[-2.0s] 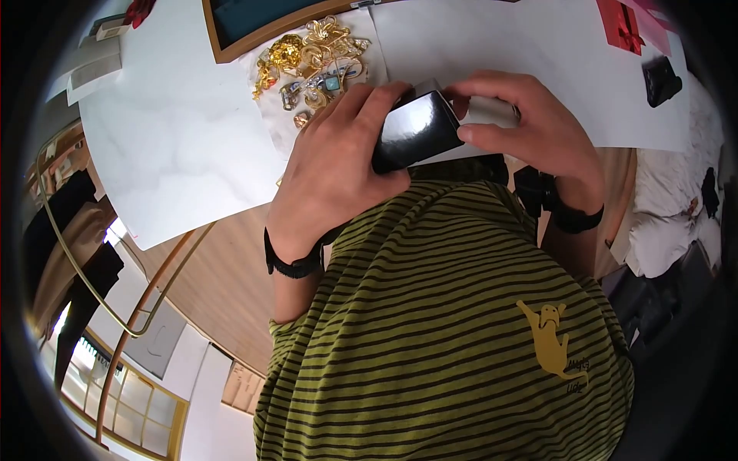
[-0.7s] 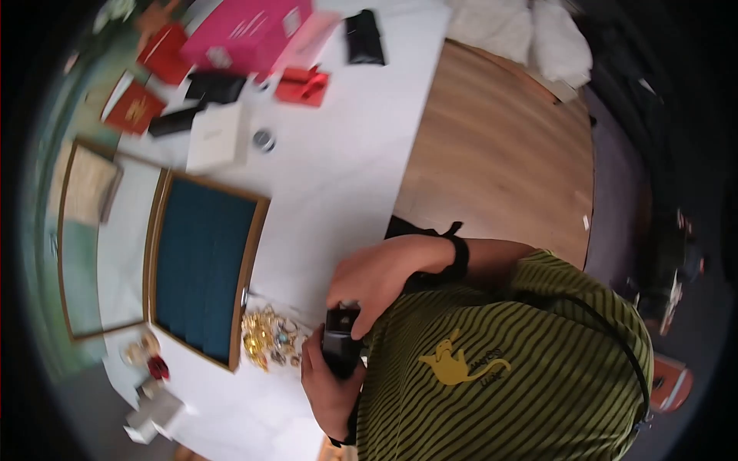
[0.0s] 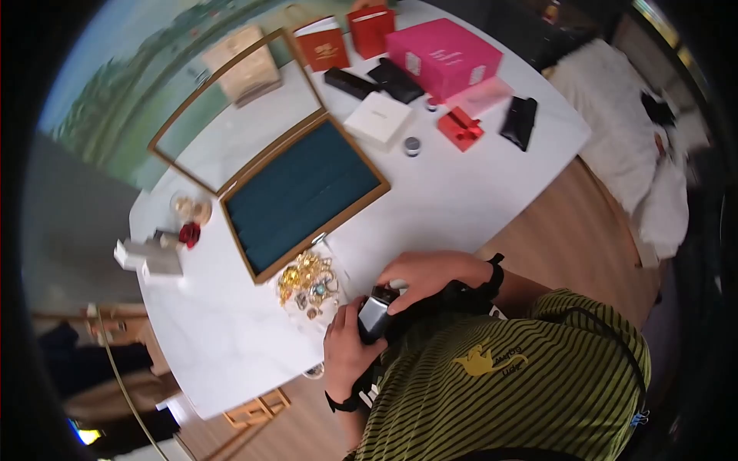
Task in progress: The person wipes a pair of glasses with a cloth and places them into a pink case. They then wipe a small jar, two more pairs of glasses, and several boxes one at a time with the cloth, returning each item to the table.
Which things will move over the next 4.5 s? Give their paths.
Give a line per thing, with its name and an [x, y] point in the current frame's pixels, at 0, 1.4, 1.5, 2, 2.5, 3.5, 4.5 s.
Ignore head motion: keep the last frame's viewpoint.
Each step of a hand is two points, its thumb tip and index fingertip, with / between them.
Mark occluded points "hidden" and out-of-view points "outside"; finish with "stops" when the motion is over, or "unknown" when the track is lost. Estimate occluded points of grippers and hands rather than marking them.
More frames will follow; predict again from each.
tall glossy black box: [375, 316] [387, 323] [386, 320] [383, 323] [374, 319] [395, 320] [396, 311]
small white wiping cloth: hidden [411, 298] [411, 296] [404, 297] [390, 289] hidden [402, 278]
left hand: [380, 338]/[362, 300] [390, 341]/[370, 311] [390, 339]/[370, 308] [384, 341]/[367, 309] [378, 342]/[359, 306] [398, 344]/[387, 306] [395, 344]/[377, 316]
right hand: [399, 311]/[388, 294] [400, 320]/[394, 298] [400, 318]/[393, 296] [399, 317]/[384, 297] [387, 312]/[368, 293] [371, 283]/[377, 287] [403, 317]/[394, 283]

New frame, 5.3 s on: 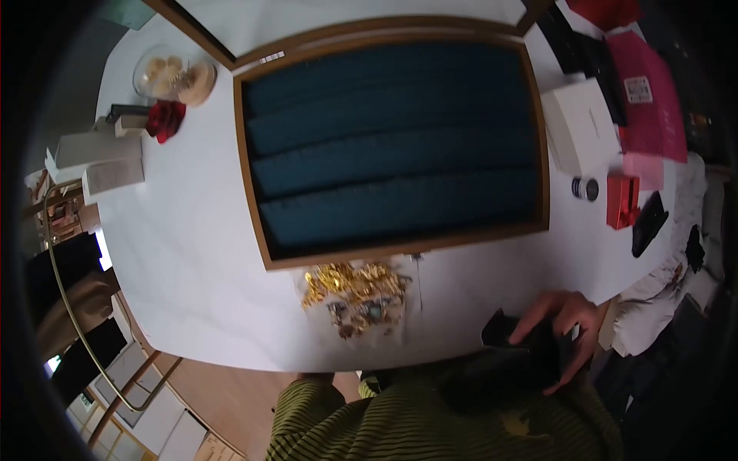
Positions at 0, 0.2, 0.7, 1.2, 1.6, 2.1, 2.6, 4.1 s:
tall glossy black box: [507, 369] [518, 367] [499, 393] [464, 413] [464, 411] [459, 389] [451, 395] [449, 367]
small white wiping cloth: [574, 332] [588, 320] [564, 365] [535, 403] [530, 402] [526, 372] [515, 387] [492, 363]
left hand: [339, 296]/[339, 287] [339, 298]/[339, 289] [345, 301]/[345, 289] [360, 377]/[356, 371] [391, 417]/[387, 411] [411, 383]/[413, 380] [403, 397]/[408, 386] [446, 396]/[432, 350]
right hand: [550, 384]/[556, 336] [556, 391]/[565, 335] [519, 409]/[551, 360] [489, 414]/[513, 390] [484, 410]/[506, 390] [486, 384]/[505, 356] [474, 394]/[490, 374] [449, 389]/[464, 351]

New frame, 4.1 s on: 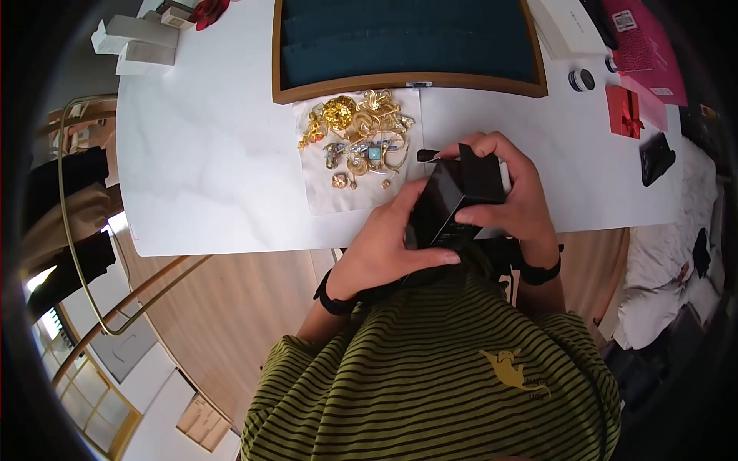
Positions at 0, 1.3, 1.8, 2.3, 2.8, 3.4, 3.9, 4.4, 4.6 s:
tall glossy black box: [454, 198] [437, 219] [418, 201] [452, 193] [485, 205] [486, 236] [475, 221] [497, 199] [510, 217]
small white wiping cloth: [505, 177] [523, 208] [518, 166] [528, 149] [554, 199] [557, 202] [549, 190] [547, 184] [606, 174]
left hand: [451, 256]/[434, 189] [436, 262]/[422, 203] [420, 245]/[400, 174] [449, 241]/[436, 164] [491, 263]/[459, 136] [495, 247]/[477, 154] [491, 241]/[461, 155] [487, 255]/[465, 175] [492, 270]/[474, 179]
right hand: [456, 218]/[470, 162] [510, 188]/[504, 181] [502, 148]/[500, 135] [529, 156]/[512, 84] [513, 226]/[485, 150] [504, 213]/[512, 180] [490, 207]/[499, 178] [519, 148]/[532, 134] [553, 156]/[560, 140]

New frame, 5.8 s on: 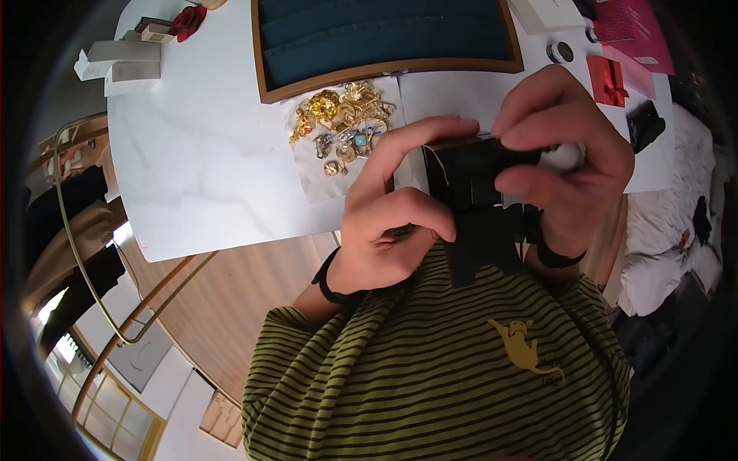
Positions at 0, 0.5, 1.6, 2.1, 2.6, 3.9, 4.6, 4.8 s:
tall glossy black box: [467, 184] [459, 178] [467, 181] [453, 184] [421, 175] [468, 179] stops
small white wiping cloth: [562, 157] [542, 156] [550, 167] [537, 169] [507, 142] [514, 166] [556, 173] [555, 175]
left hand: [435, 214]/[450, 224] [437, 208]/[432, 220] [447, 228]/[424, 160] [443, 228]/[408, 151] [432, 216]/[390, 139] [443, 188]/[429, 156] [454, 197]/[442, 148] [463, 207]/[440, 146]
right hand: [491, 191]/[512, 127] [479, 215]/[483, 191] [490, 202]/[486, 125] [473, 186]/[477, 130] [457, 159]/[458, 114] [502, 102]/[499, 105] [512, 153]/[496, 122] [516, 151]/[499, 117]

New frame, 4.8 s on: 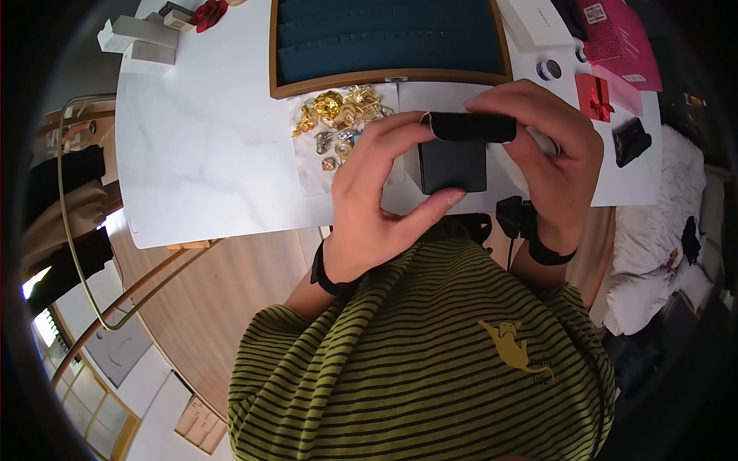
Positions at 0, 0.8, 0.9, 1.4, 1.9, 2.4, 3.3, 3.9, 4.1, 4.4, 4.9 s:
tall glossy black box: [452, 157] [443, 148] [444, 149] [446, 142] [446, 142] [448, 143] [448, 140] [451, 136] [450, 134] [447, 135] [444, 137]
small white wiping cloth: [530, 153] [518, 175] [518, 176] [525, 175] hidden hidden [502, 168] [502, 166] [500, 162] stops
left hand: [451, 191]/[432, 131] [450, 187]/[411, 112] [447, 186]/[422, 118] [443, 182]/[431, 121] [445, 183]/[433, 126] [446, 182]/[426, 120] outside outside outside outside outside
right hand: [497, 135]/[481, 103] [482, 189]/[465, 154] [482, 185]/[465, 150] [481, 174]/[465, 140] [478, 171]/[466, 143] [481, 176]/[474, 150] [504, 134]/[490, 99] [489, 126]/[489, 101] stops

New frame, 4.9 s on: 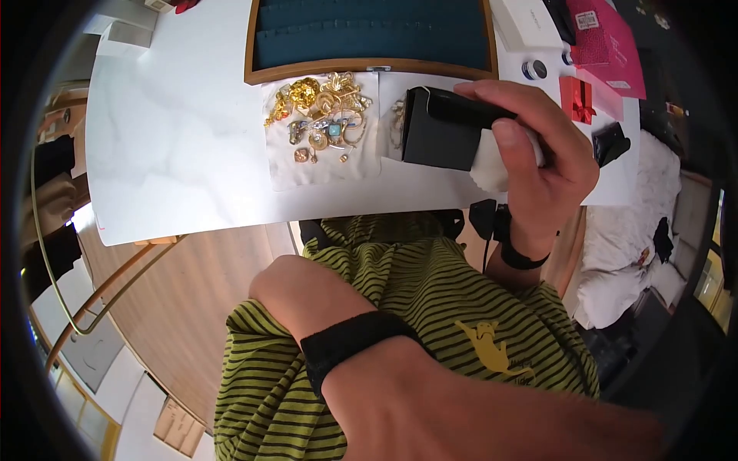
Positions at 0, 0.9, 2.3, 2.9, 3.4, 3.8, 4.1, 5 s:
tall glossy black box: [439, 130] [440, 137] [441, 148] [450, 128] [452, 137] [448, 144] [444, 148] [434, 143]
left hand: outside [392, 186]/[361, 142] [405, 180]/[411, 166] [437, 159]/[411, 122] [429, 156]/[409, 96] [412, 180]/[427, 174] [408, 177]/[416, 171] [407, 165]/[410, 146]
right hand: [485, 120]/[487, 93] [497, 128]/[488, 92] [479, 172]/[474, 146] [523, 107]/[501, 82] [530, 117]/[504, 91] [524, 120]/[502, 97] [475, 179]/[475, 153] [472, 168]/[472, 148]

